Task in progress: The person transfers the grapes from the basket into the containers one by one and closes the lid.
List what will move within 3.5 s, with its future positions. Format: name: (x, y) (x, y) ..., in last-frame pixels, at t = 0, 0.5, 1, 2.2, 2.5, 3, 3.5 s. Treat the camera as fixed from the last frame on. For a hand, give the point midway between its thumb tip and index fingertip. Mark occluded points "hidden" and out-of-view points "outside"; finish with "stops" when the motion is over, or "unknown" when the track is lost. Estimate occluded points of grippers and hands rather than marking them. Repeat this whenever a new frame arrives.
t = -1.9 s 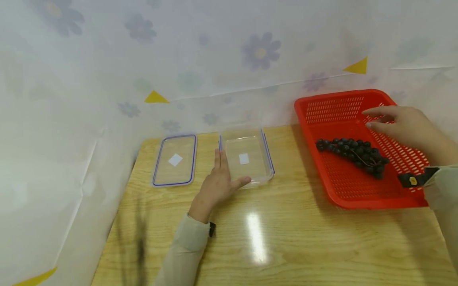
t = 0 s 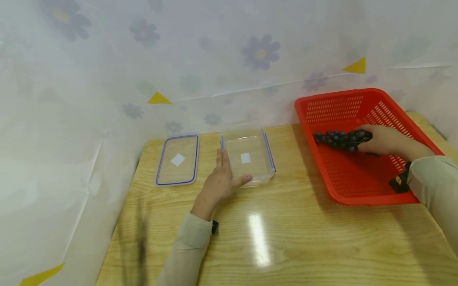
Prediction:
bunch of dark grapes: (346, 141) (345, 140) (343, 141) (341, 132) (344, 130) (343, 123) hidden
right hand: (359, 140) (358, 140) (352, 142) (349, 129) (350, 124) (350, 117) unknown

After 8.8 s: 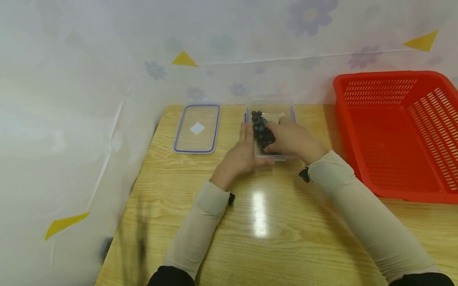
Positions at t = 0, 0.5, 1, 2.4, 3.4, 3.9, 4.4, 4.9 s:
bunch of dark grapes: (264, 134) (262, 133) (266, 133) (280, 137) stops
clear lid with blue rim: (197, 128) (197, 128) (197, 128) (197, 128) (199, 130) (199, 127) (199, 112) (208, 100)
left hand: (264, 141) (265, 141) (265, 141) (212, 118) (189, 122) (187, 121) (183, 112) (189, 106)
right hand: (268, 139) (269, 141) (270, 131) (224, 122) (206, 122) (208, 115) (219, 100) (237, 90)

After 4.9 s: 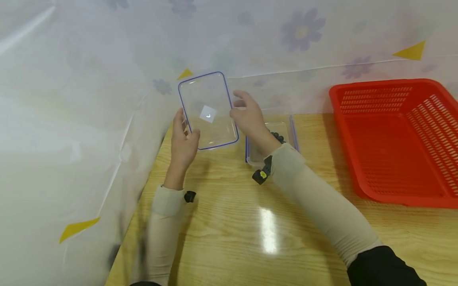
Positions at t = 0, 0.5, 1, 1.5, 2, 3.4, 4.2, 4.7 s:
clear lid with blue rim: (208, 112) (216, 106) (224, 97) (234, 94) (243, 106) (253, 120) (270, 130) (272, 134)
left hand: (191, 117) (196, 116) (205, 114) (208, 114) (209, 115) (230, 116) (253, 123) (256, 126)
right hand: (235, 101) (246, 99) (256, 92) (273, 87) (277, 93) (280, 114) (287, 124) (289, 128)

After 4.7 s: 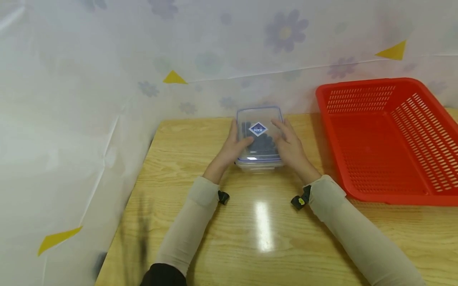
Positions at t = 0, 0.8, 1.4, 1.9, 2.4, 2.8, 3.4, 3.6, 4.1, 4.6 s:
right hand: (277, 128) (275, 129) (276, 129) (284, 127) (287, 129) (286, 128) (283, 128) (284, 128) (282, 127) (282, 121)

